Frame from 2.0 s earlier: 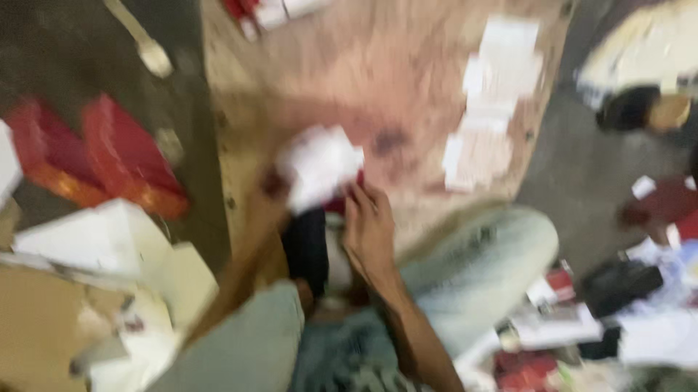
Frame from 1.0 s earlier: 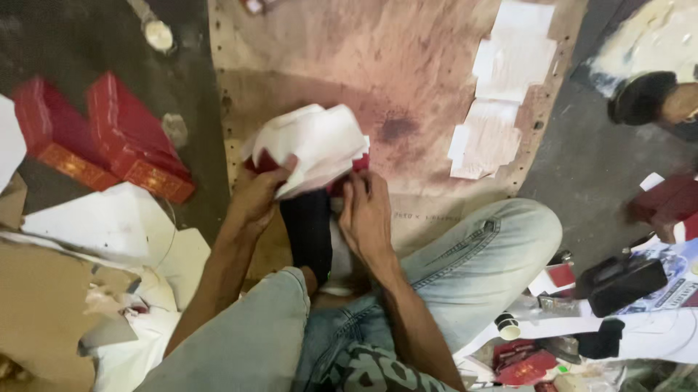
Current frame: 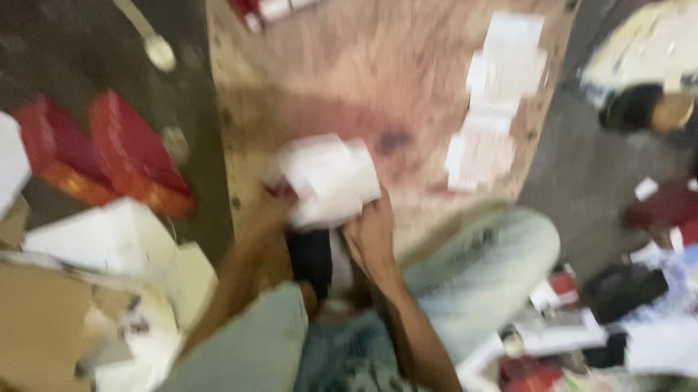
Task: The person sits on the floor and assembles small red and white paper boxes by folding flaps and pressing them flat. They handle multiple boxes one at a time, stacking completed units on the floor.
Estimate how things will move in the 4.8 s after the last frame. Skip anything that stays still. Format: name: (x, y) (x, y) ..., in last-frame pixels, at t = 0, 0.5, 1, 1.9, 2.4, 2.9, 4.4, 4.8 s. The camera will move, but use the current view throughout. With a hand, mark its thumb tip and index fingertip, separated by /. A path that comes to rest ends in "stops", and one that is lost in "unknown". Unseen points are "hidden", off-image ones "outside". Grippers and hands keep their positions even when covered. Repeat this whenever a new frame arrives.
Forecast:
stack of red and white paper box blanks: (325, 180) (331, 184) (313, 172) (334, 189) (333, 188) (311, 163) (333, 186) (315, 173)
left hand: (313, 187)/(294, 169) (307, 183)/(299, 166) (284, 175)/(283, 156) (316, 191)/(311, 171) (308, 188)/(300, 164) (289, 173)/(280, 144) (311, 189)/(299, 171) (303, 187)/(289, 166)
right hand: (357, 197)/(356, 180) (354, 195)/(357, 174) (358, 247)/(353, 226) (361, 201)/(363, 186) (354, 201)/(358, 181) (349, 198)/(357, 182) (357, 201)/(353, 186) (345, 204)/(352, 188)

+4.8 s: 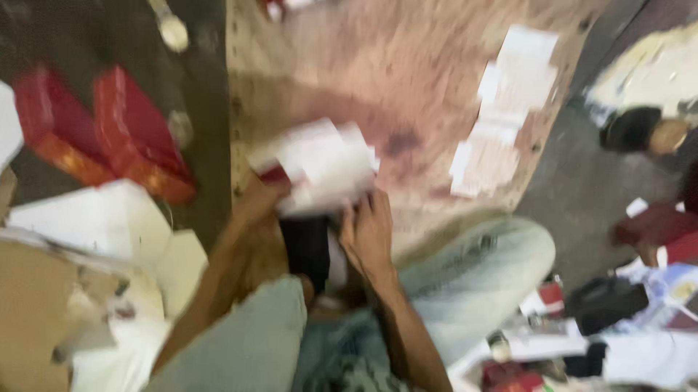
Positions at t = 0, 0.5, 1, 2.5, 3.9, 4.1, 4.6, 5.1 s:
stack of red and white paper box blanks: (320, 169) (326, 176) (326, 177) (331, 178) (329, 177) (318, 164) (320, 162) (322, 168)
right hand: (349, 202)/(356, 186) (351, 201)/(358, 182) (346, 203)/(357, 188) (363, 235)/(371, 208) (353, 203)/(354, 187) (354, 207)/(359, 185) (351, 203)/(359, 179) (348, 207)/(355, 183)

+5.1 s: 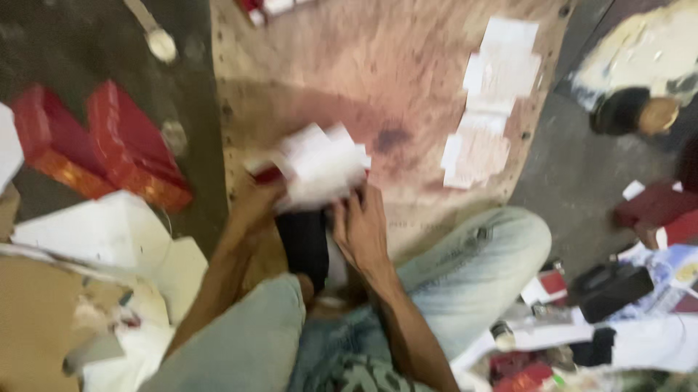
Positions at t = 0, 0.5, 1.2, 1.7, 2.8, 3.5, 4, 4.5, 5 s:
stack of red and white paper box blanks: (316, 169) (321, 167) (312, 161) (309, 161) (314, 167) (331, 178) (331, 178) (334, 176) (323, 178)
left hand: (302, 179)/(294, 165) (299, 180)/(296, 166) (297, 176)/(289, 162) (301, 178)/(295, 164) (294, 174)/(286, 161) (306, 178)/(278, 157) (314, 183)/(297, 157) (316, 182)/(299, 159) (309, 173)/(288, 158)
right hand: (343, 205)/(349, 180) (338, 200)/(348, 178) (340, 204)/(348, 176) (338, 205)/(347, 177) (330, 231)/(335, 208) (342, 205)/(348, 186) (344, 203)/(346, 189) (342, 204)/(347, 188) (338, 204)/(345, 183)

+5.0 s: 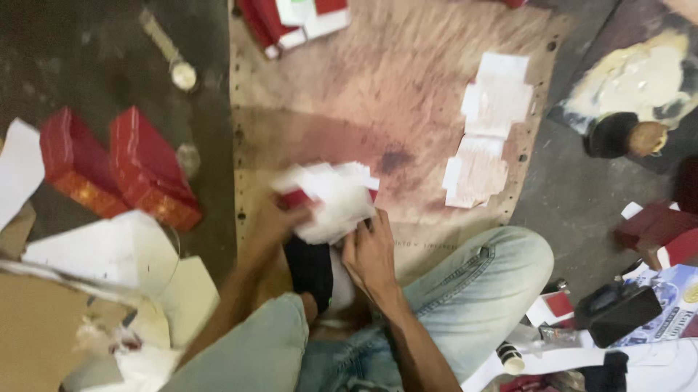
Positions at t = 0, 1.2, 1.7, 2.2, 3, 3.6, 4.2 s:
stack of red and white paper box blanks: (329, 200) (335, 194) (343, 193) (322, 186) (344, 194) (340, 192) (346, 192)
left hand: (316, 196)/(296, 181) (319, 192)/(303, 182) (317, 191)/(306, 187) (310, 190)/(306, 188) (336, 205)/(326, 185) (343, 225)/(344, 189) (342, 224)/(321, 152)
right hand: (344, 225)/(351, 205) (347, 220)/(350, 206) (345, 222)/(351, 205) (347, 221)/(353, 207) (354, 218)/(358, 200) (371, 165)/(369, 146) (360, 204)/(380, 184)

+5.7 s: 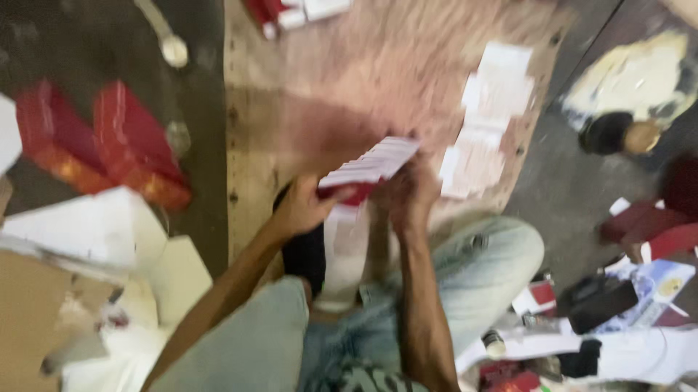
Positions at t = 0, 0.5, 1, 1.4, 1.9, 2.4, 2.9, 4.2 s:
stack of red and white paper box blanks: (362, 174) (356, 179) (350, 162) (341, 186) (335, 157) (317, 183) (330, 181) (354, 160)
left hand: (352, 194)/(352, 163) (354, 205)/(356, 141) (347, 191)/(346, 159) (340, 187)/(338, 153) (340, 191)/(305, 125) (325, 193)/(324, 151) (325, 194)/(323, 155) (351, 165)/(343, 147)
right hand: (408, 171)/(394, 142) (418, 198)/(402, 137) (351, 201)/(388, 159) (380, 157)/(381, 132) (376, 187)/(376, 130) (334, 208)/(373, 161) (341, 199)/(368, 167) (367, 159)/(381, 129)

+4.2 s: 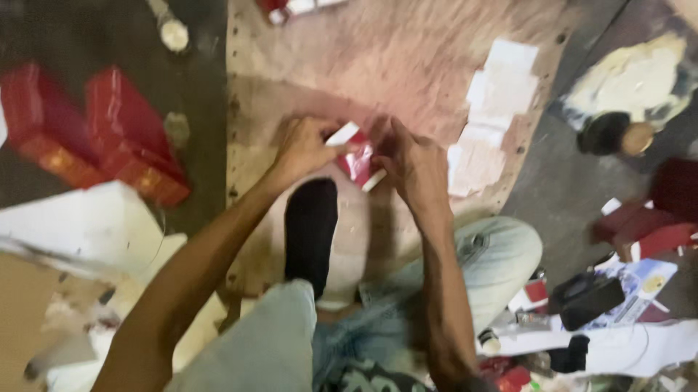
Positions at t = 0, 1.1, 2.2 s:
stack of red and white paper box blanks: (357, 156) (342, 175) (213, 104)
left hand: (353, 160)/(344, 142) (334, 177)/(331, 165) (210, 129)/(209, 118)
right hand: (371, 155)/(386, 125) (359, 177)/(360, 162) (365, 134)/(409, 92)

